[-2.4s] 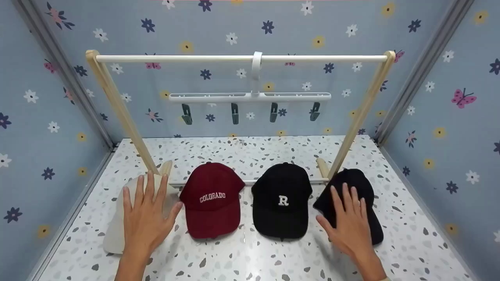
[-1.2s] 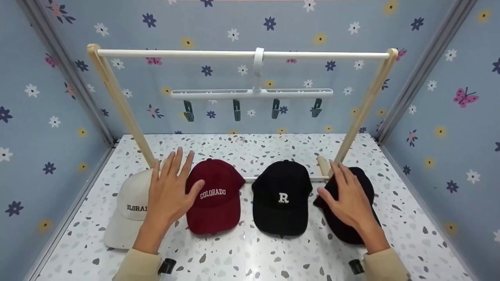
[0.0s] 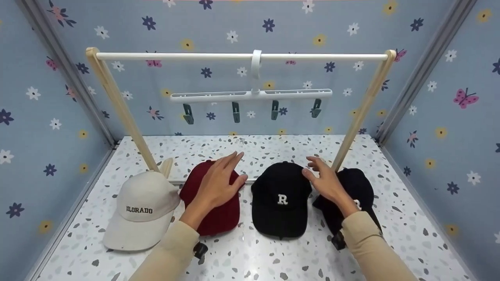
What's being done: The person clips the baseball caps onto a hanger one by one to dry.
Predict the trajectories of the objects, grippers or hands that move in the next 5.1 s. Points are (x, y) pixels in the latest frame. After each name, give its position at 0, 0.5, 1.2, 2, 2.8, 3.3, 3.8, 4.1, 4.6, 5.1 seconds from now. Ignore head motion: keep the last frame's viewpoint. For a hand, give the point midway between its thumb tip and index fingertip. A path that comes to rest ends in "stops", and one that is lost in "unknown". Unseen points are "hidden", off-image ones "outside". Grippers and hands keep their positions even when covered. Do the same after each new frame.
black baseball cap with white R: (281, 199) (281, 199) (280, 204) (279, 204) (284, 202) (292, 187) (297, 177) (302, 172) (304, 167) (309, 161)
left hand: (239, 160) (247, 164) (256, 166) (267, 162) (272, 166) (281, 157) (288, 146) (292, 140) (299, 133) (302, 127)
right hand: (299, 160) (295, 163) (294, 169) (289, 167) (293, 165) (299, 157) (308, 147) (313, 142) (317, 136) (321, 129)

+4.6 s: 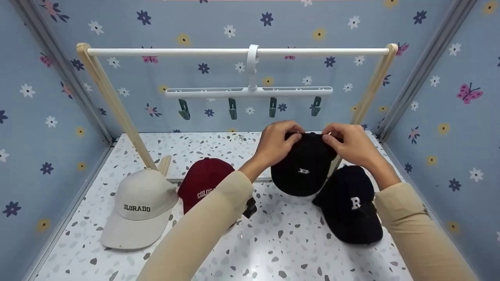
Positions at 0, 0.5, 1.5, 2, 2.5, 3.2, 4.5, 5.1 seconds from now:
black baseball cap with white R: (303, 165) (308, 159) (314, 155) (314, 155) (312, 156) (312, 156) (307, 154) (304, 155)
left hand: (298, 130) (301, 124) (312, 98) (316, 98) (311, 100) (309, 102) (308, 104) (305, 108)
right hand: (316, 133) (320, 126) (327, 118) (327, 120) (326, 122) (324, 118) (322, 117) (317, 122)

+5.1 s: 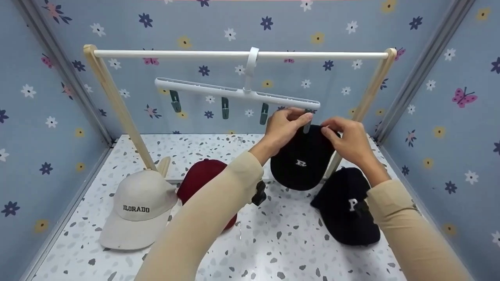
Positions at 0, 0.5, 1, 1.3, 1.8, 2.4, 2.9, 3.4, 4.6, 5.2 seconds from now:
black baseball cap with white R: (302, 157) (297, 158) (291, 160) (284, 159) (273, 160) (260, 157) stops
white hanger with green clips: (246, 94) (245, 94) (244, 93) (241, 91) (236, 90) (225, 89) stops
left hand: (303, 111) (300, 114) (296, 116) (291, 119) (280, 123) (248, 130) (212, 140) (195, 153) (192, 160) (193, 161)
right hand: (316, 124) (313, 127) (312, 129) (312, 132) (305, 137) (296, 146) (281, 156) (265, 166) (254, 174) (252, 172)

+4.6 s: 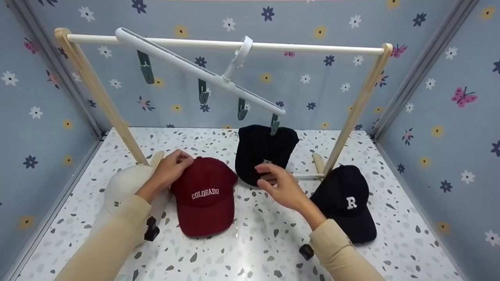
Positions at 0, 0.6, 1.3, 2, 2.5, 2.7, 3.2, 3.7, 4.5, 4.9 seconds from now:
maroon COLORADO baseball cap: (204, 196) (206, 199) (207, 200) (209, 198) (215, 195) (219, 190) (224, 178) (224, 167) (226, 159) (227, 158)
left hand: (187, 155) (189, 157) (199, 158) (207, 160) (211, 160) (211, 157) (213, 144) (214, 132) (219, 122) (220, 122)
right hand: (251, 171) (249, 169) (238, 164) (227, 157) (230, 161) (232, 158) (235, 146) (237, 134) (240, 123) (236, 112)

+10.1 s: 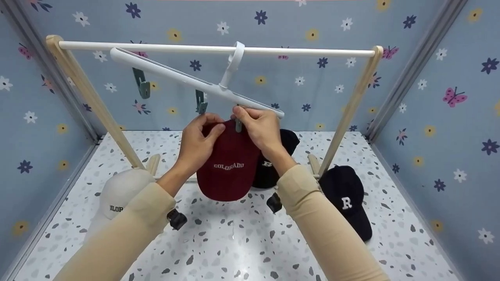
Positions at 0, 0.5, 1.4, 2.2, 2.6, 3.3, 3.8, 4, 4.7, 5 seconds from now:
maroon COLORADO baseball cap: (228, 160) (227, 160) (227, 160) (229, 159) (230, 159) (230, 159) (229, 159) (228, 157) (233, 153) (236, 151)
left hand: (219, 120) (219, 120) (218, 120) (218, 120) (220, 120) (220, 120) (219, 119) (218, 118) (209, 115) (200, 121)
right hand: (228, 108) (228, 109) (228, 110) (227, 111) (228, 111) (234, 110) (233, 114) (234, 115) (240, 120) (244, 124)

